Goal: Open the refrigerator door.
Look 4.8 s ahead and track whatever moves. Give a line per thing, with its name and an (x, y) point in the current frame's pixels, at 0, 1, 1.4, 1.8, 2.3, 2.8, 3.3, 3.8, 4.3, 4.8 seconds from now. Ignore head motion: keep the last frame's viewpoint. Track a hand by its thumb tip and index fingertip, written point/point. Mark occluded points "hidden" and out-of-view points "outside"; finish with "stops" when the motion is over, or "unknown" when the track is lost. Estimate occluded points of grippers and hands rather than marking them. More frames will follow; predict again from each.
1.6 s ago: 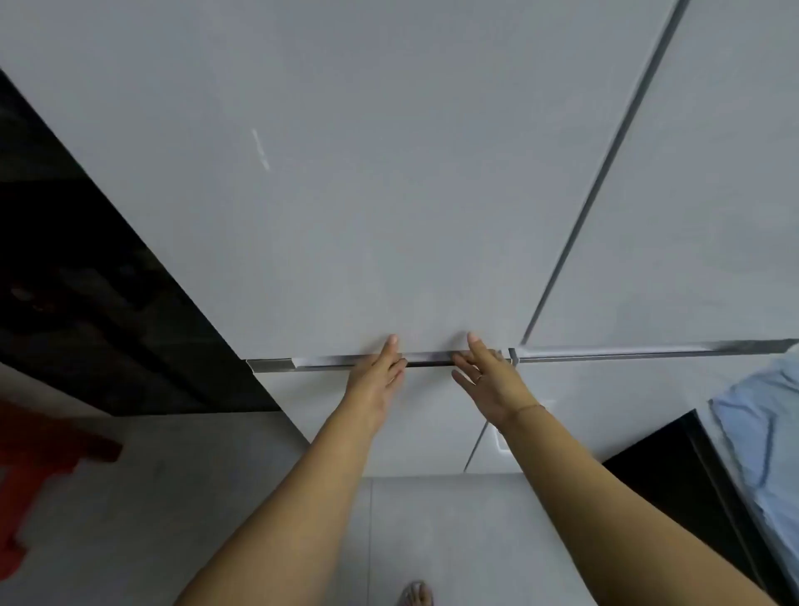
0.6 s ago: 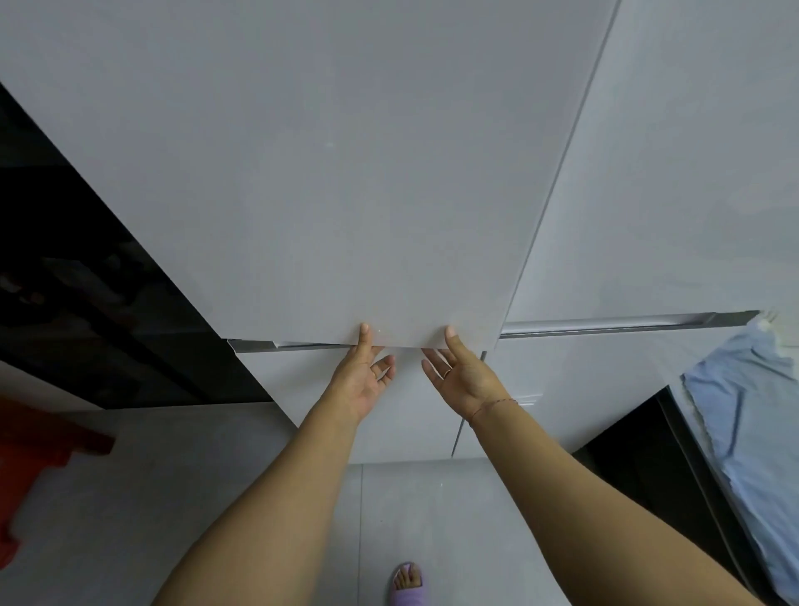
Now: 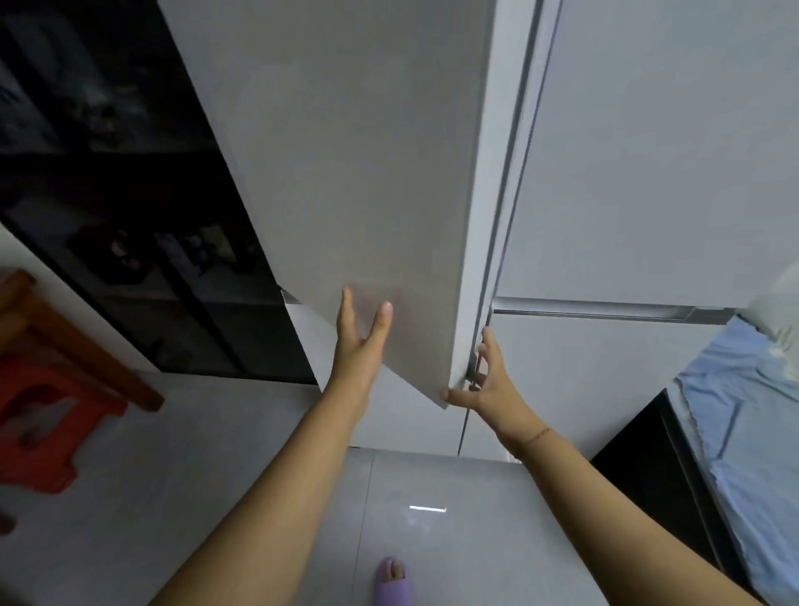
white refrigerator door: (368, 169) (283, 169) (47, 110) (7, 105) (45, 134) (74, 159) stops
white refrigerator door: (662, 156) (662, 156) (662, 156) (662, 156) (662, 156) (662, 156) (662, 156) (662, 156) (689, 95) (730, 115)
left hand: (388, 302)/(347, 283) (146, 437)/(156, 350) outside outside outside (26, 320)/outside (413, 218)/(387, 181) (531, 177)/(500, 144) (548, 190)/(530, 175) (585, 269)/(570, 250)
right hand: (433, 392)/(477, 323) (274, 489)/(307, 451) (115, 558)/(124, 501) (18, 561)/(69, 456) outside/(6, 432) (10, 488)/(59, 437) (413, 320)/(445, 287) (528, 270)/(549, 292) (557, 261)/(533, 282) (595, 328)/(571, 340)

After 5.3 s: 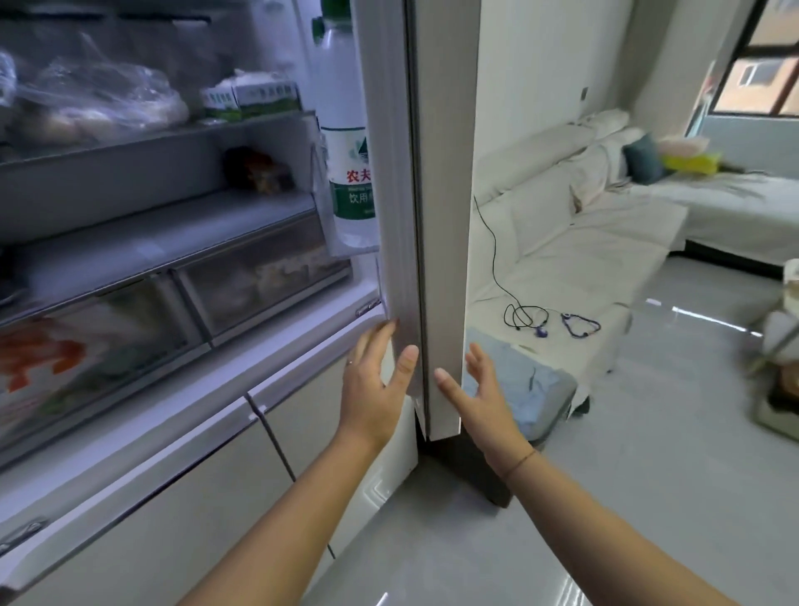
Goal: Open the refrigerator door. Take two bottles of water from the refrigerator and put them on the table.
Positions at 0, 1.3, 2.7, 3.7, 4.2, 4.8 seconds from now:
white refrigerator door: (418, 187) outside outside stops
green-capped water bottle: hidden (513, 106) (513, 106) (530, 100) (540, 48) (438, 122)
green-capped water bottle: (347, 131) (347, 131) (347, 131) (584, 62) outside (493, 83)
left hand: (413, 342)/(397, 317) (514, 165)/(502, 137) (564, 41)/outside (556, 100)/(521, 73) (578, 54)/(538, 17) (468, 121)/(430, 86)
right hand: (434, 372)/(467, 340) (573, 182)/(613, 169) (562, 59)/(614, 16) (546, 111)/(580, 78) (559, 66)/(609, 22) (471, 123)/(495, 75)

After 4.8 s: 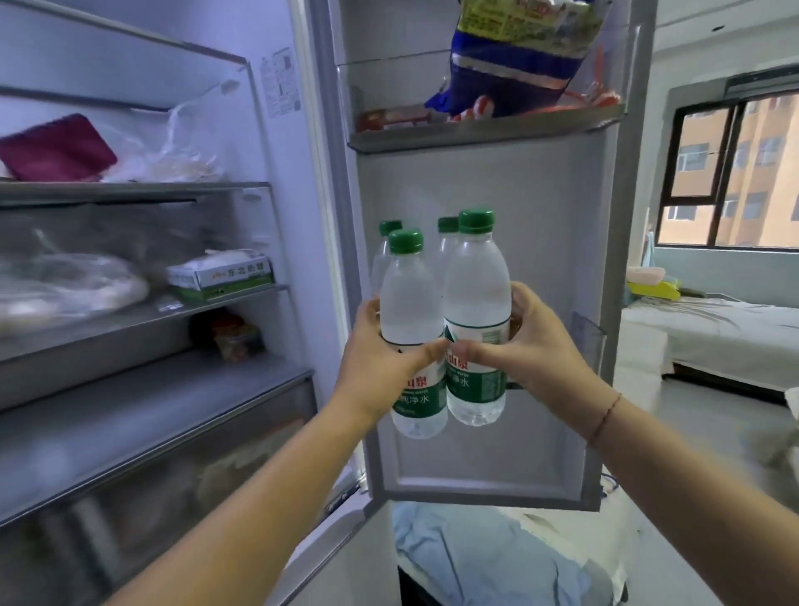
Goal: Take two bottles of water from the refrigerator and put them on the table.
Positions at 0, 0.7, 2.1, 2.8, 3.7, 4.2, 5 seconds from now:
green-capped water bottle: (413, 335) outside hidden hidden hidden hidden hidden
green-capped water bottle: (476, 319) outside hidden hidden hidden hidden hidden
left hand: (449, 345)/(402, 301) outside unknown
right hand: (453, 350)/(476, 292) outside/(266, 584) unknown

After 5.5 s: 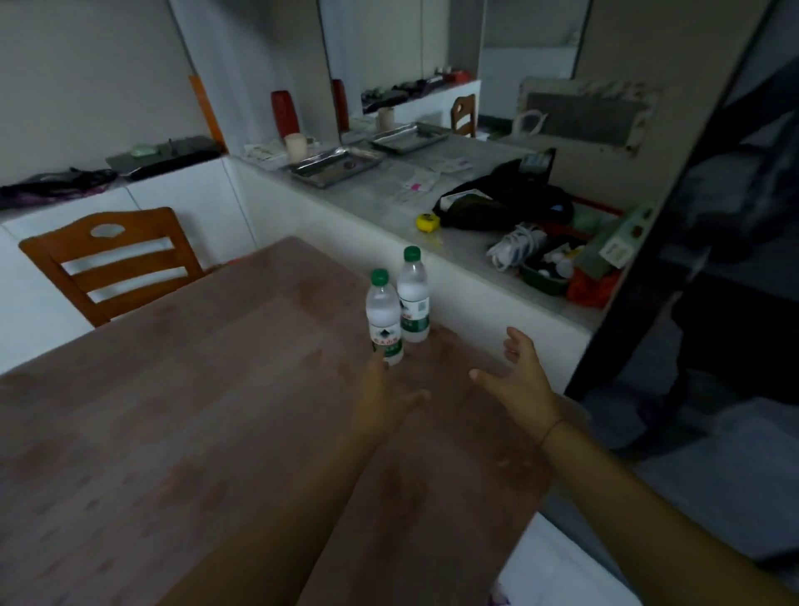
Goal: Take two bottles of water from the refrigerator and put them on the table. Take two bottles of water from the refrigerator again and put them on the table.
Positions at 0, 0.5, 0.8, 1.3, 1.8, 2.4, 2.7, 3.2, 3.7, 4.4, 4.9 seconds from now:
left hand: (429, 393)/(401, 348) (541, 582)/(481, 456) outside unknown
right hand: (470, 371)/(507, 328) (629, 580)/(713, 509) outside unknown

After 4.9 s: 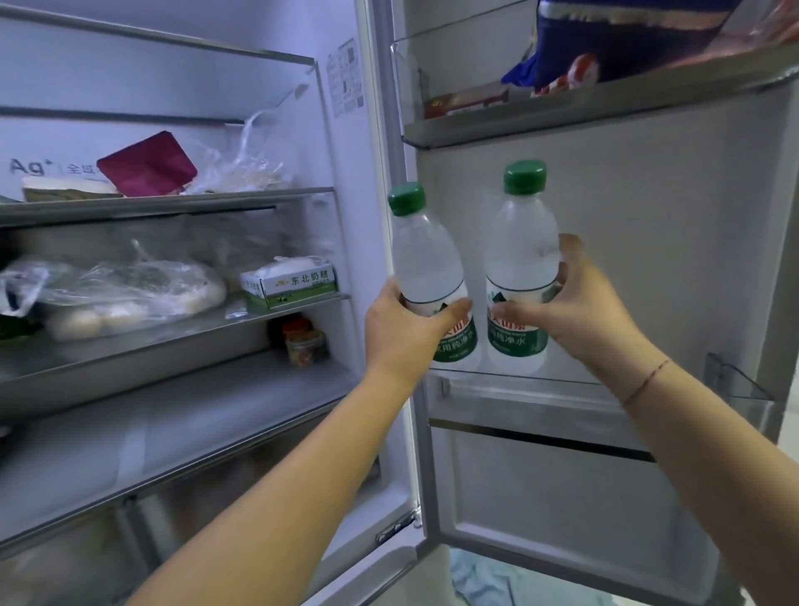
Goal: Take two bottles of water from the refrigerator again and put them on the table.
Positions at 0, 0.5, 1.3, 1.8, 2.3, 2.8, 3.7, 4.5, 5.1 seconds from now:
green-capped water bottle: (432, 277) (236, 378) hidden hidden hidden hidden hidden hidden hidden
green-capped water bottle: (521, 269) (315, 331) hidden hidden hidden hidden hidden hidden hidden
left hand: (468, 304)/(432, 280) (283, 404)/(237, 371) unknown
right hand: (491, 308)/(526, 248) (287, 388)/(312, 309) unknown

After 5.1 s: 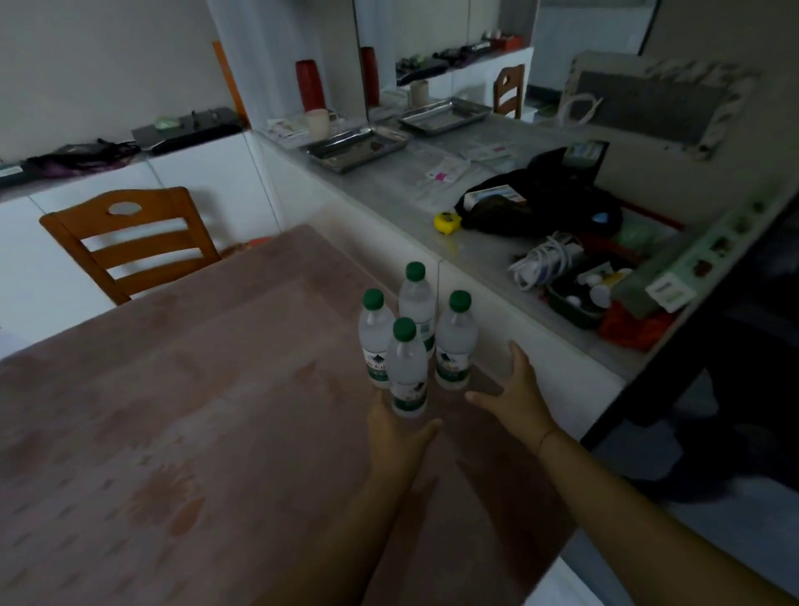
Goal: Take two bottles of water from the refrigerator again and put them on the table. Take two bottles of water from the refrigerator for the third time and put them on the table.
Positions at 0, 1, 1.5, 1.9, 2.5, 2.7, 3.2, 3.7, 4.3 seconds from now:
left hand: (443, 417)/(401, 384) outside unknown
right hand: (461, 392)/(509, 341) outside unknown

